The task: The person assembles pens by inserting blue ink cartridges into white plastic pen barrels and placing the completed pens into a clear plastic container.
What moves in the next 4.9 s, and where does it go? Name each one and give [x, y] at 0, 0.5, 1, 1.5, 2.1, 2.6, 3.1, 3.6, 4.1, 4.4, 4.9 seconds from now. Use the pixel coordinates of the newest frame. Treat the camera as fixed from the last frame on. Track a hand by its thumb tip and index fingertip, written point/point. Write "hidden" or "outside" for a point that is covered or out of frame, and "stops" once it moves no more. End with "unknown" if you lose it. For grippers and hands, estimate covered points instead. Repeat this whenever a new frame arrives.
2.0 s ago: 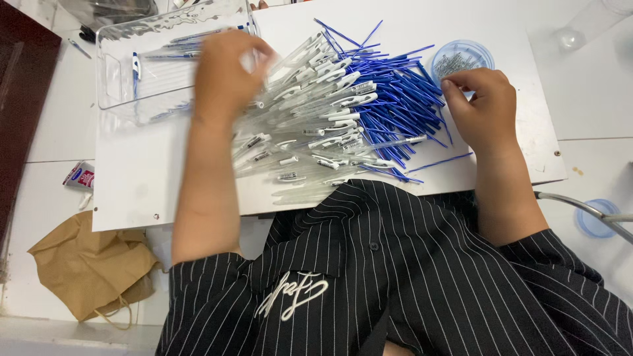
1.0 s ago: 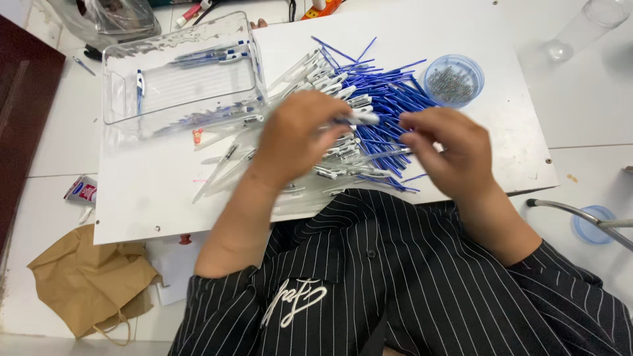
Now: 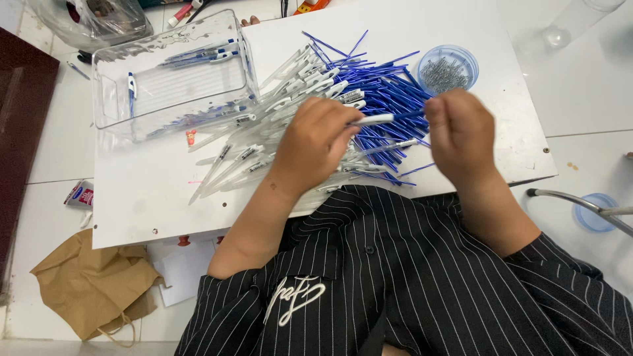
clear pen barrel with white clip: [356, 122] [333, 111] [357, 115] [320, 105] hidden hidden hidden hidden hidden hidden hidden
clear pen barrel with white clip: hidden hidden hidden hidden [322, 96] [319, 99] [316, 107] [317, 138] [322, 121] [324, 112] [337, 144]
blue ink cartridge: hidden hidden hidden [402, 101] [396, 104] [411, 91] [414, 109] hidden hidden hidden hidden
dark blue pen plunger: [410, 115] [408, 102] hidden hidden hidden hidden hidden hidden hidden hidden hidden
left hand: [358, 127]/[363, 116] [334, 115]/[339, 107] [353, 113]/[360, 118] [318, 111]/[326, 103] [338, 117]/[331, 91] [325, 106]/[324, 99] [325, 113]/[326, 102] [324, 143]/[327, 132] [296, 107]/[282, 83] [320, 116]/[327, 101] [336, 152]/[342, 138]
right hand: [435, 98]/[430, 116] [418, 104]/[419, 98] [390, 112]/[379, 136] [432, 103]/[428, 102] [422, 105]/[420, 104] [420, 94]/[418, 92] [406, 113]/[404, 100] [372, 231]/[355, 222] [359, 170]/[354, 153] [340, 114]/[350, 112] [449, 52]/[450, 57]

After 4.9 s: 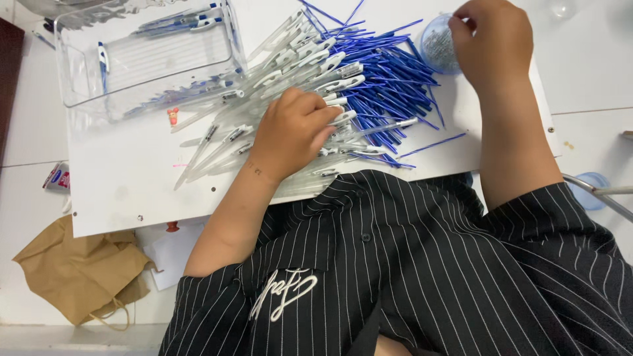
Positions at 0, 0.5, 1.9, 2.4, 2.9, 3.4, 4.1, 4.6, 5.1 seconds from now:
clear pen barrel with white clip: hidden [177, 19] [321, 59] [338, 37] [337, 45] [305, 31] [297, 27] [309, 42] [296, 32]
blue ink cartridge: hidden hidden hidden hidden hidden [370, 14] [352, 8] [371, 35] [389, 33]
dark blue pen plunger: hidden hidden hidden [382, 28] [380, 38] [411, 8] hidden hidden hidden
left hand: [331, 130]/[338, 116] [184, 24]/[178, 7] [313, 21]/[319, 23] [329, 51]/[332, 37] [325, 49]/[327, 49] [299, 36]/[299, 37] [289, 35]/[291, 36] [304, 48]/[306, 43] [289, 39]/[291, 41]
right hand: [456, 18]/[456, 24] [476, 14]/[472, 21] [346, 62]/[339, 58] [390, 28]/[382, 21] [390, 27]/[385, 44] outside/[437, 28] [412, 46]/[414, 54] [395, 32]/[392, 40] [417, 36]/[412, 45]

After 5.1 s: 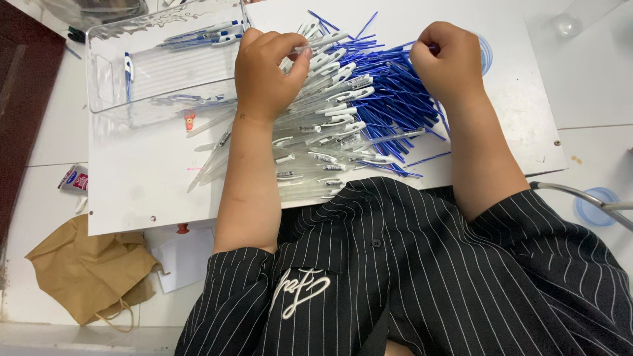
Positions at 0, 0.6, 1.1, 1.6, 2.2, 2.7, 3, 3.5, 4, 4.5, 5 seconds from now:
clear pen barrel with white clip: [311, 44] [333, 67] [319, 48] [342, 64] [303, 71] hidden hidden hidden hidden hidden hidden
clear pen barrel with white clip: hidden hidden hidden hidden hidden hidden hidden [182, 61] [352, 69] [359, 99] [357, 101]
blue ink cartridge: [398, 47] [383, 56] hidden hidden hidden hidden hidden hidden hidden hidden hidden
left hand: [304, 51]/[306, 53] [332, 69]/[340, 62] [319, 54]/[319, 59] [344, 73]/[348, 66] [311, 86]/[302, 68] [269, 51]/[260, 38] [168, 100]/[179, 86] [181, 69]/[180, 72] [326, 85]/[334, 77] [340, 103]/[345, 100] [340, 106]/[343, 103]
right hand: [424, 51]/[420, 59] [397, 56]/[397, 65] [404, 51]/[399, 59] [386, 54]/[387, 54] [461, 41]/[462, 44] [470, 34]/[471, 38] [470, 39]/[466, 41] [469, 31]/[468, 33] [417, 76]/[414, 66] [418, 88]/[413, 90] [428, 85]/[426, 104]

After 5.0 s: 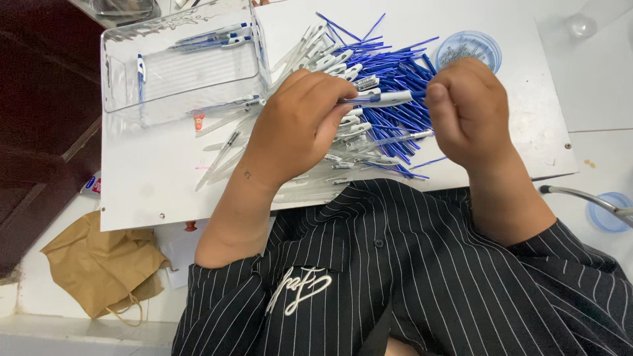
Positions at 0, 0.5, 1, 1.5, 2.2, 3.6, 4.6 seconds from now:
clear pen barrel with white clip: [364, 99] [337, 85] [367, 85] [350, 80] [342, 90] hidden hidden
blue ink cartridge: hidden hidden hidden [398, 90] [377, 112] hidden hidden
left hand: [347, 104]/[351, 101] [319, 96]/[324, 89] [345, 80]/[356, 87] [334, 82]/[347, 77] [347, 127]/[340, 104] [317, 96]/[317, 81] [219, 88]/[214, 86]
right hand: [437, 83]/[434, 103] [441, 66]/[441, 76] [419, 78]/[394, 88] [412, 92]/[403, 92] [403, 109]/[395, 106] [464, 46]/[464, 43] [477, 50]/[473, 50]

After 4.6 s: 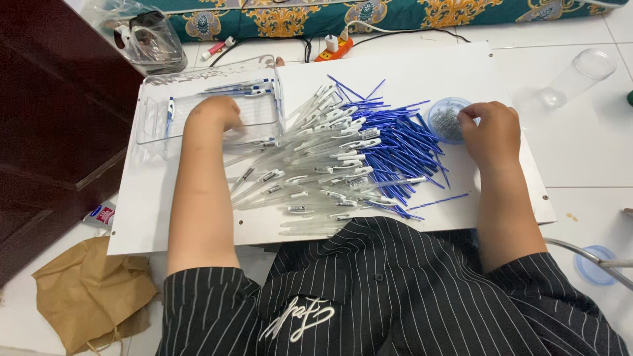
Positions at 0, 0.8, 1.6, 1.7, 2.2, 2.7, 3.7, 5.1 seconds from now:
clear pen barrel with white clip: hidden hidden hidden hidden hidden [387, 177] [381, 191] [319, 157]
dark blue pen plunger: hidden hidden hidden hidden hidden [426, 167] [434, 174] [426, 131]
left hand: [237, 130]/[233, 128] [279, 113]/[266, 135] [341, 84]/[348, 83] [378, 120]/[393, 119] [402, 139]/[416, 138] [381, 180]/[389, 172] [379, 197]/[409, 176] [310, 127]/[314, 112]
right hand: [463, 114]/[460, 113] [460, 113]/[458, 114] [409, 143]/[415, 124] [382, 169]/[380, 150] [386, 184]/[380, 175] [430, 170]/[424, 154] [460, 162]/[453, 184] [437, 145]/[435, 134]

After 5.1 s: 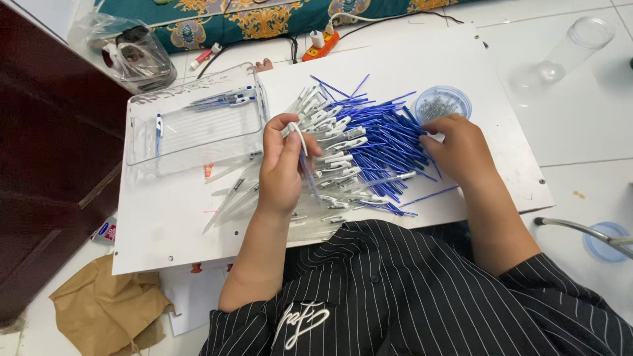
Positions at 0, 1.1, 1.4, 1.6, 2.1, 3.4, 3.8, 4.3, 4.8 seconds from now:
clear pen barrel with white clip: [305, 163] [401, 147] [413, 139] [440, 123] [472, 101] hidden hidden hidden hidden
blue ink cartridge: hidden hidden hidden [363, 155] [341, 143] [359, 138] [382, 129] hidden hidden
left hand: [292, 134]/[294, 119] [357, 164]/[368, 153] [352, 163]/[361, 155] [345, 159]/[355, 152] [326, 155]/[338, 147] [338, 156]/[344, 149] [348, 159]/[354, 154] [366, 142]/[364, 139] [384, 159]/[386, 162]
right hand: [427, 138]/[425, 126] [400, 152]/[396, 137] [414, 140]/[412, 128] [444, 121]/[437, 113] [479, 90]/[476, 92] [357, 132]/[351, 132] [412, 103]/[402, 118] [416, 136]/[418, 143] [421, 126]/[424, 133]

